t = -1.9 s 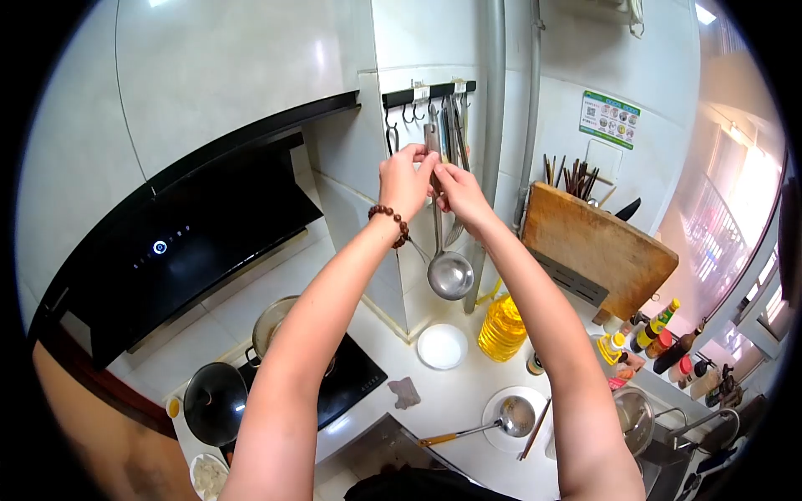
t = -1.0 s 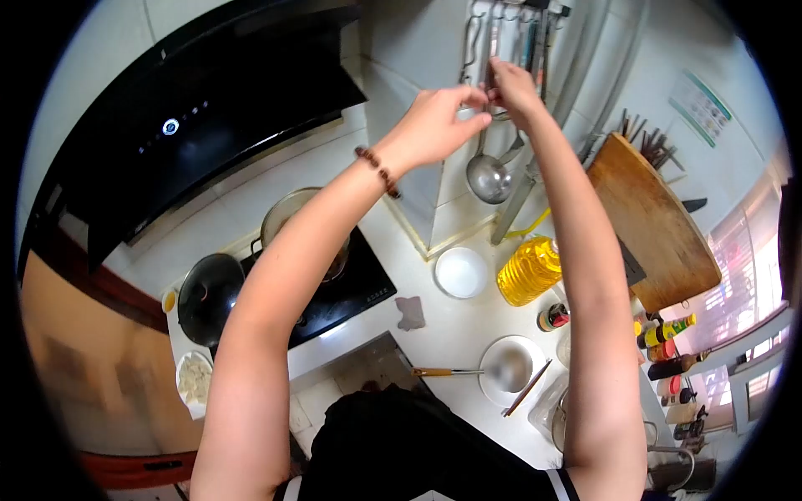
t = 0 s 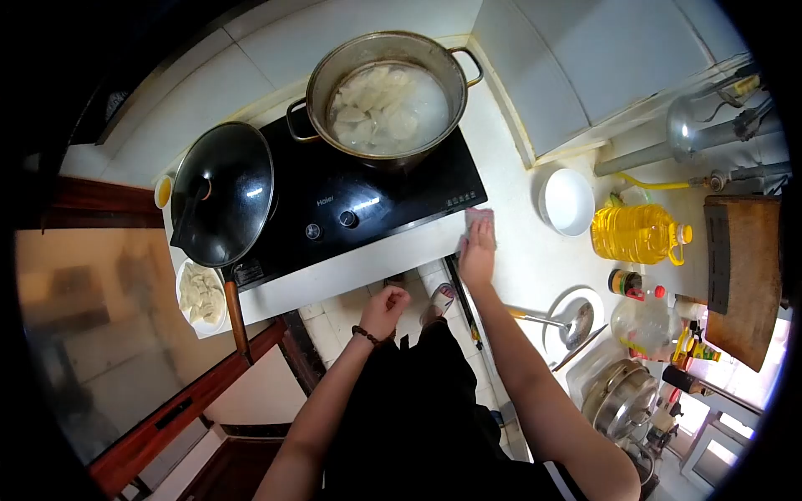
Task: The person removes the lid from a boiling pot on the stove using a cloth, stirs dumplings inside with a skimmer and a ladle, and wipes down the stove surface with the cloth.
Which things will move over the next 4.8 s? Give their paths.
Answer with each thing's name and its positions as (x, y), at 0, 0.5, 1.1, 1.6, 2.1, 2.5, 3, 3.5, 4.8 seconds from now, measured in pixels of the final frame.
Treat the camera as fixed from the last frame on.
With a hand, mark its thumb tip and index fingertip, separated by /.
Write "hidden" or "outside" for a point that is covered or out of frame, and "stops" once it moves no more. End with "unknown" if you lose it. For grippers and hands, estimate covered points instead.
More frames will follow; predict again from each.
small pinkish-gray cloth: (479, 224) (415, 228) (365, 254) (371, 253) (321, 196) (345, 193) (469, 175) (349, 238) (381, 299)
left hand: (408, 299)/(406, 298) (378, 294)/(379, 297) (356, 322)/(357, 322) (351, 346)/(353, 345) (308, 354)/(313, 354) (314, 352)/(319, 351) (357, 348)/(361, 347) (357, 348)/(362, 347) (336, 346)/(340, 337)
right hand: (463, 240)/(475, 221) (427, 238)/(424, 224) (377, 272)/(364, 260) (386, 272)/(375, 255) (321, 205)/(316, 197) (345, 205)/(347, 200) (463, 194)/(467, 172) (356, 266)/(346, 244) (387, 313)/(386, 304)

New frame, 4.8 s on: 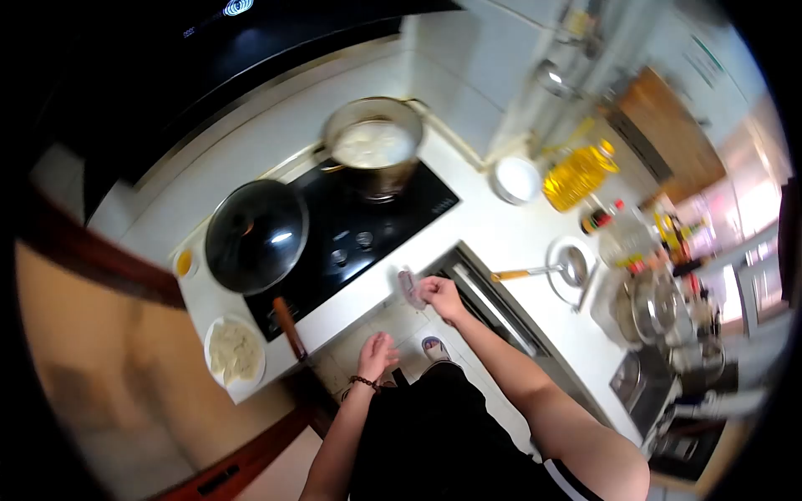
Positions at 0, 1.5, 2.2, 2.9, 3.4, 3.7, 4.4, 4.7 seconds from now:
small pinkish-gray cloth: (411, 288) (510, 231) (517, 246) (505, 229) (569, 365) (578, 376) (539, 347) (488, 335)
left hand: (386, 337)/(386, 334) (531, 236)/(533, 221) (531, 244)/(537, 237) (534, 239)/(538, 234) (583, 374)/(594, 369) (591, 382)/(601, 377) (558, 353)/(555, 345) (495, 341)/(491, 335)
right hand: (421, 292)/(417, 285) (578, 321)/(571, 322) (556, 297)/(548, 299) (580, 351)/(572, 351) (595, 421)/(589, 419) (598, 424)/(592, 423) (572, 365)/(573, 349) (508, 335)/(505, 331)

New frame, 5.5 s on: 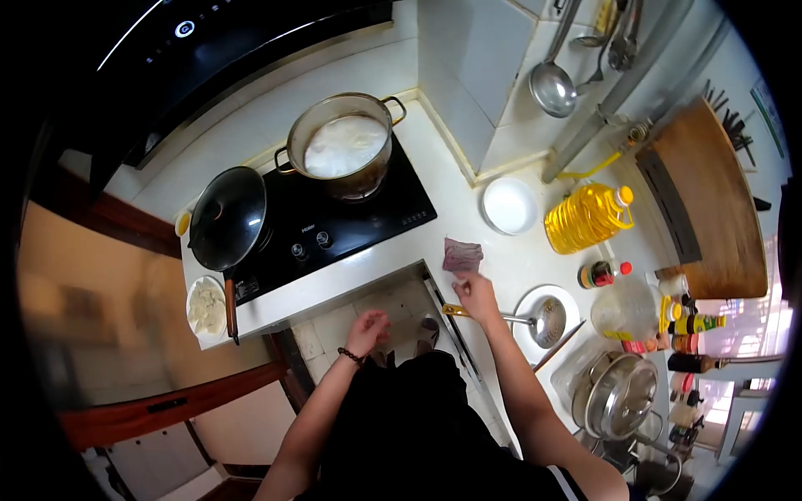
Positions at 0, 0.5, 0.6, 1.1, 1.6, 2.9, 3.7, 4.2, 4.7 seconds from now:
small pinkish-gray cloth: (462, 257) (462, 257) (462, 257) (462, 257) (459, 253) (379, 258) (459, 257) (425, 211) (347, 232)
left hand: (384, 317)/(385, 314) (385, 303)/(386, 303) (380, 302)/(383, 303) (362, 306)/(366, 309) (354, 299)/(358, 301) (283, 346)/(290, 348) (365, 305)/(368, 308) (371, 298)/(374, 301) (340, 307)/(344, 309)
right hand: (457, 284)/(459, 272) (441, 314)/(439, 308) (441, 310)/(440, 304) (405, 329)/(406, 323) (440, 267)/(454, 244) (357, 270)/(357, 252) (466, 267)/(472, 244) (430, 216)/(433, 205) (348, 245)/(342, 228)

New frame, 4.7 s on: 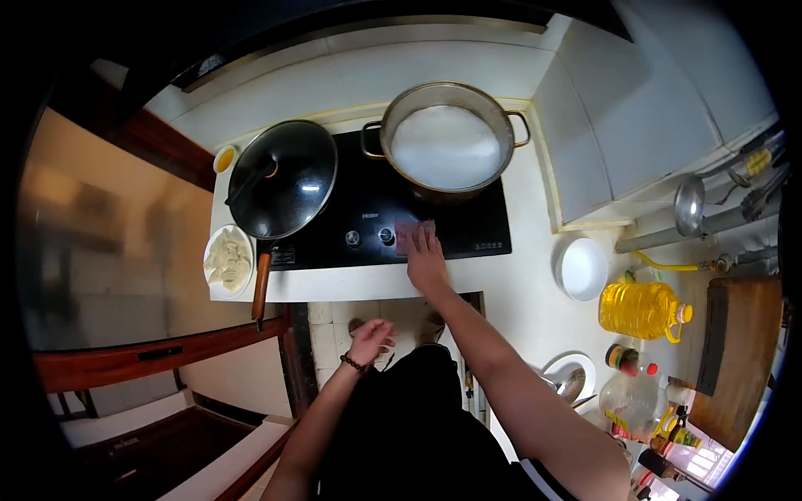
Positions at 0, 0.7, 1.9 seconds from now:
small pinkish-gray cloth: (414, 235) (383, 213) (357, 265)
left hand: (388, 324)/(391, 325) (336, 324)/(342, 328) (355, 338)/(361, 341)
right hand: (414, 254)/(413, 232) (368, 221)/(379, 215) (369, 273)/(363, 263)

